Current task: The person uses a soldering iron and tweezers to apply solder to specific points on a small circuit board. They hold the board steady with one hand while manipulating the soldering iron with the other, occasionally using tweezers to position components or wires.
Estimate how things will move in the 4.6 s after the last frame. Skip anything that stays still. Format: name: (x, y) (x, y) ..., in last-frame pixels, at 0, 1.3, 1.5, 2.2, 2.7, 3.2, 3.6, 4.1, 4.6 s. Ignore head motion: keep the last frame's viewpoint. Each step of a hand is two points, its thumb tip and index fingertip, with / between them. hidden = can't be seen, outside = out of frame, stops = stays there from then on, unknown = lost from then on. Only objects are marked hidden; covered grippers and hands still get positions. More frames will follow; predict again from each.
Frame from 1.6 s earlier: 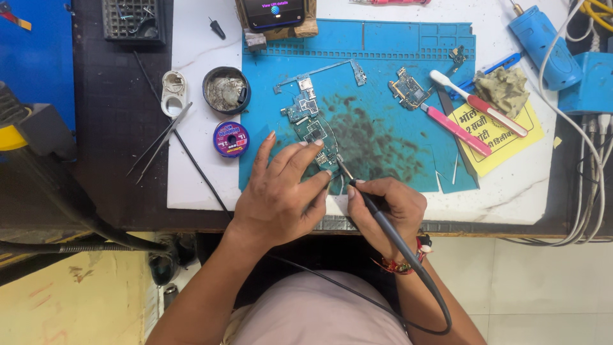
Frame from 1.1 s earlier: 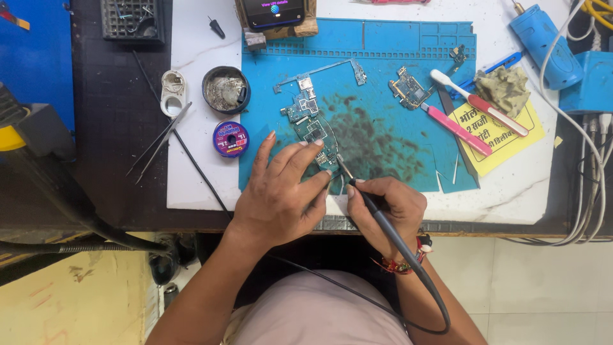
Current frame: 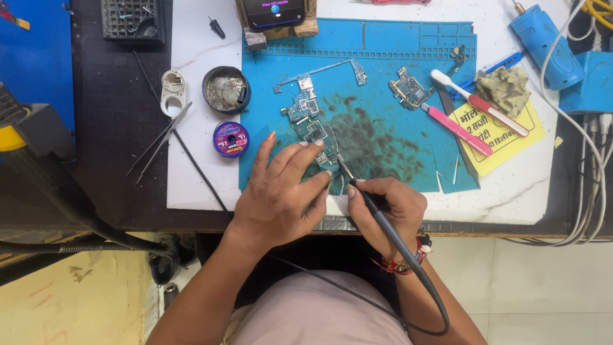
right hand: (353, 187)/(361, 185) (356, 189)/(366, 190) (357, 189)/(365, 190) (356, 188)/(366, 190) (356, 188)/(365, 188) (356, 188)/(364, 187) (355, 187)/(364, 186) (353, 186)/(362, 184) (361, 180)/(366, 168)

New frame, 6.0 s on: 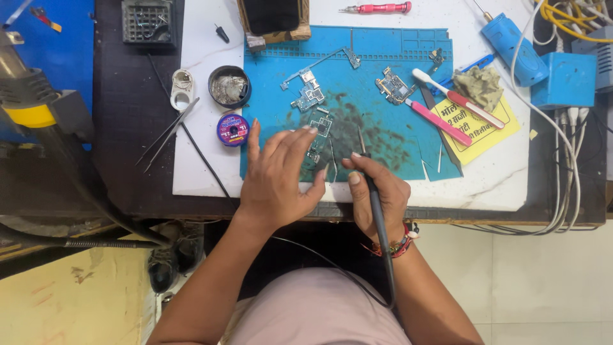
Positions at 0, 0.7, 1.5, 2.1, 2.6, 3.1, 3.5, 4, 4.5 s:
metal tweezers: (170, 133) (168, 123) (173, 83) (176, 80) (178, 80) (186, 81) stops
left hand: (319, 172)/(311, 133) (160, 150)/(155, 135) (198, 81)/(187, 75) (199, 78)/(189, 73) (204, 79)/(193, 74) (208, 80)/(198, 73) stops

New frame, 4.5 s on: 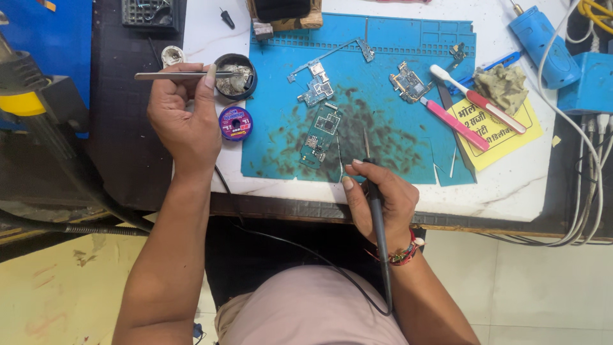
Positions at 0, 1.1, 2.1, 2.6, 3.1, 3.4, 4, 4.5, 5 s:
soldering iron: (374, 203) (369, 210) (369, 213) (365, 208) (362, 210) stops
metal tweezers: (188, 75) (188, 77) (178, 91) (274, 159) (276, 159) (270, 158) (271, 157) stops
left hand: (210, 71)/(201, 67) (209, 75)/(198, 69) (211, 87)/(199, 83) (293, 160)/(288, 151) (293, 160)/(288, 153) (289, 159)/(283, 150) (290, 159)/(284, 149) (290, 159)/(284, 150) (292, 161)/(287, 152)
right hand: (349, 178)/(358, 164) (340, 193)/(340, 178) (345, 193)/(340, 182) (344, 186)/(353, 180) (339, 190)/(349, 186) stops

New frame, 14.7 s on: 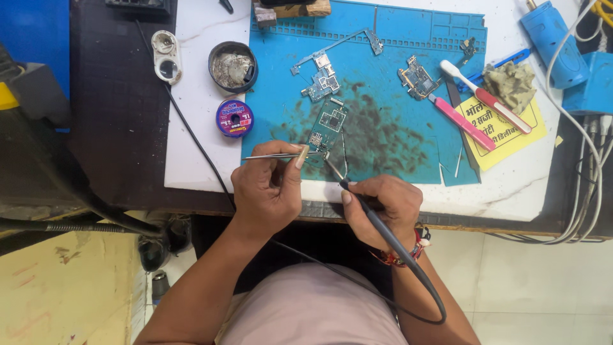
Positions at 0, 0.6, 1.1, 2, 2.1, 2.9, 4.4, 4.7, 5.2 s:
soldering iron: (370, 213) (370, 211) (368, 209) (368, 211) (367, 206) (348, 189) (336, 141) (366, 150) (382, 188)
metal tweezers: (280, 156) (280, 156) (281, 156) (281, 156) (280, 154) (257, 188) (237, 152) (256, 146) (283, 144)
small green circuit board: (327, 129) (327, 129) (327, 129) (327, 129) (327, 129) (320, 146) (328, 101) (331, 103) (343, 101)
left hand: (300, 156)/(294, 147) (299, 156)/(293, 147) (300, 156)/(294, 146) (299, 157)/(293, 146) (299, 158)/(292, 146) (284, 190)/(278, 170) (272, 152)/(267, 136) (286, 143)/(282, 130) (311, 140)/(309, 129)
right hand: (347, 189)/(355, 185) (348, 188)/(357, 186) (346, 188)/(355, 183) (346, 188)/(353, 183) (348, 185)/(355, 180) (324, 168)/(327, 150) (318, 122)/(323, 107) (343, 120)/(357, 99) (361, 167)/(372, 159)

